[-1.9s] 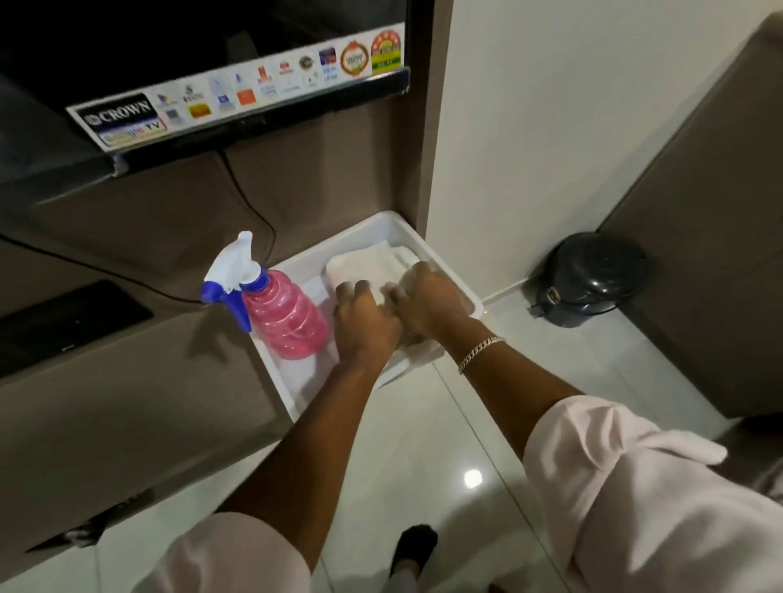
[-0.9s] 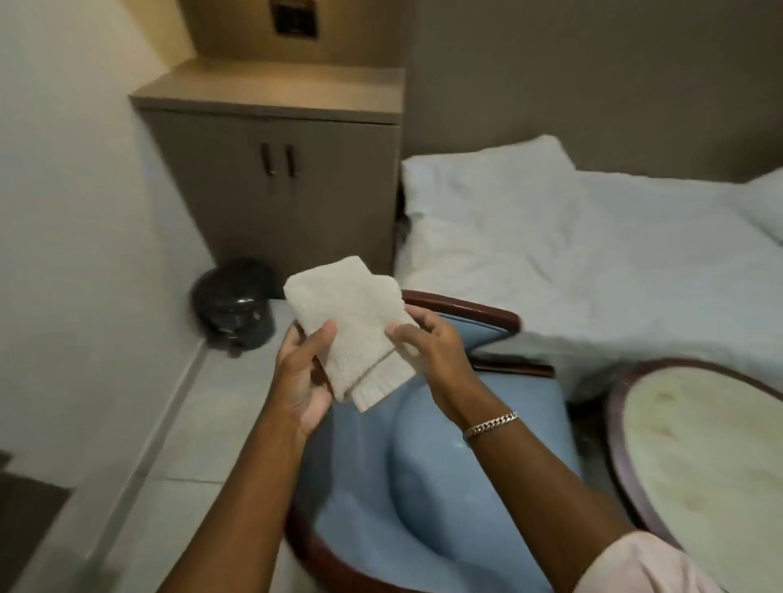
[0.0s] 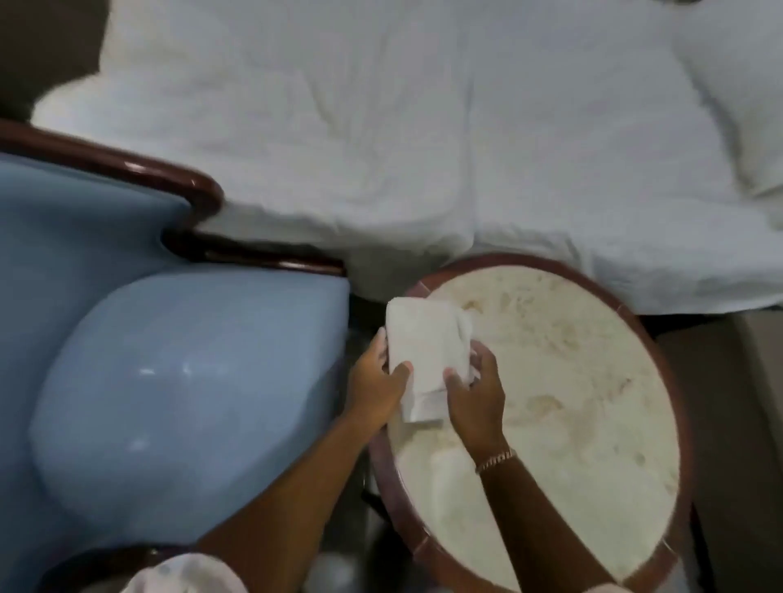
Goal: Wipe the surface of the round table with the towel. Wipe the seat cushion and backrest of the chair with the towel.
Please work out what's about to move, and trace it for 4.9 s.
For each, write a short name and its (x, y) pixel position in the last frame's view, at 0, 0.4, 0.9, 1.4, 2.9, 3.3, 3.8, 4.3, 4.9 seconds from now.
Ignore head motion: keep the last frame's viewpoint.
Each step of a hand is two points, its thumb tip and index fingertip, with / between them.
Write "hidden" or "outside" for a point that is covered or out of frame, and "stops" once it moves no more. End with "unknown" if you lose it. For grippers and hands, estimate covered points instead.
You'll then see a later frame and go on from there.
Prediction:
white folded towel: (428, 352) (447, 299) (411, 335) (518, 280) (487, 352) (405, 342) (395, 403) (436, 483) (449, 446)
left hand: (408, 360)/(387, 328) (444, 437)/(415, 399) (443, 443)/(413, 404) (454, 397)/(428, 355) (524, 379)/(528, 342) (432, 362)/(432, 328) (426, 416)/(424, 378) (425, 446)/(420, 412) (17, 555)/outside
right hand: (448, 367)/(471, 341) (425, 283)/(430, 260) (396, 355)/(376, 327) (498, 269)/(516, 248) (561, 413)/(571, 388) (491, 419)/(514, 376) (487, 422)/(512, 376) (411, 504)/(437, 451) (436, 455)/(453, 408)

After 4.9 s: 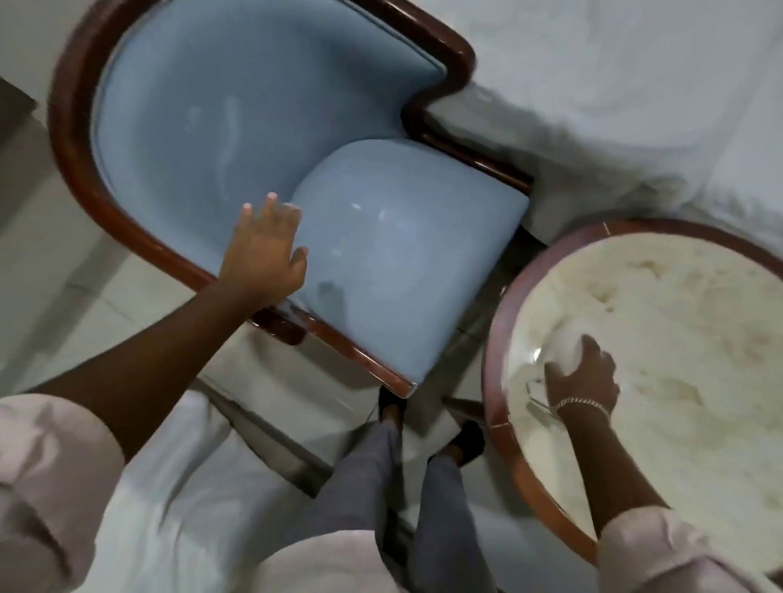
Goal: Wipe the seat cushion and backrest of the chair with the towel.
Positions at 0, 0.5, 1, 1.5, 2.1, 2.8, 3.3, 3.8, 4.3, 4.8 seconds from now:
white folded towel: (565, 367) (420, 315) (440, 274) (400, 337) (344, 215) (340, 185) (390, 255) (321, 267) (233, 212) (179, 102)
left hand: (300, 254)/(290, 217) (265, 246)/(221, 220) (259, 249)/(218, 210) (234, 227)/(189, 190) (259, 245)/(221, 208) (193, 194)/(158, 145) (195, 196)/(157, 146) (193, 195)/(156, 147) (135, 137)/(134, 86) (126, 69)/(121, 18)
right hand: (549, 368)/(585, 342) (393, 349)/(415, 302) (419, 266)/(463, 246) (374, 328)/(428, 321) (310, 227)/(321, 193) (308, 197)/(317, 163) (365, 269)/(369, 240) (315, 304)/(297, 281) (216, 198)/(229, 202) (155, 77)/(212, 77)

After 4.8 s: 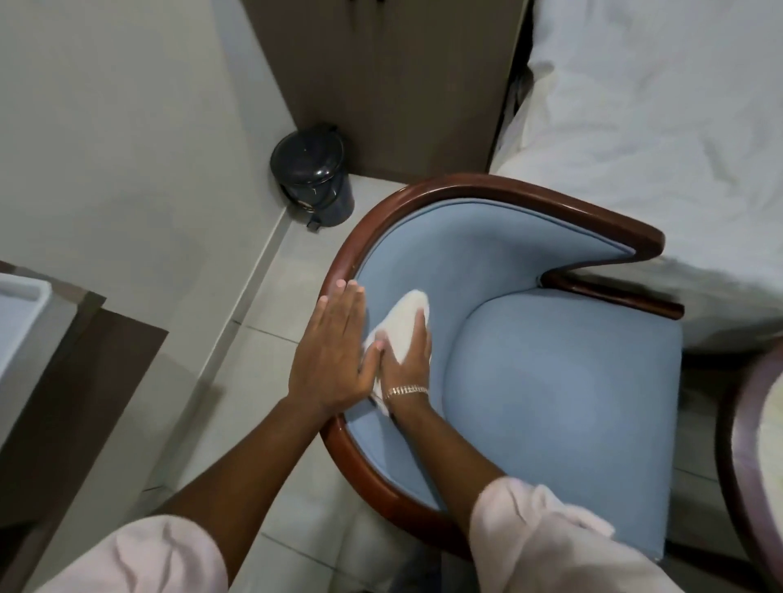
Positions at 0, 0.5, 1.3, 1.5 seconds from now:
white folded towel: (398, 342) (421, 395) (370, 373) (228, 328)
left hand: (379, 341)/(358, 290) (385, 341)/(360, 291) (348, 315)/(347, 283) (220, 308)/(239, 290)
right hand: (378, 328)/(418, 307) (411, 384)/(428, 356) (369, 354)/(387, 317) (239, 323)/(228, 286)

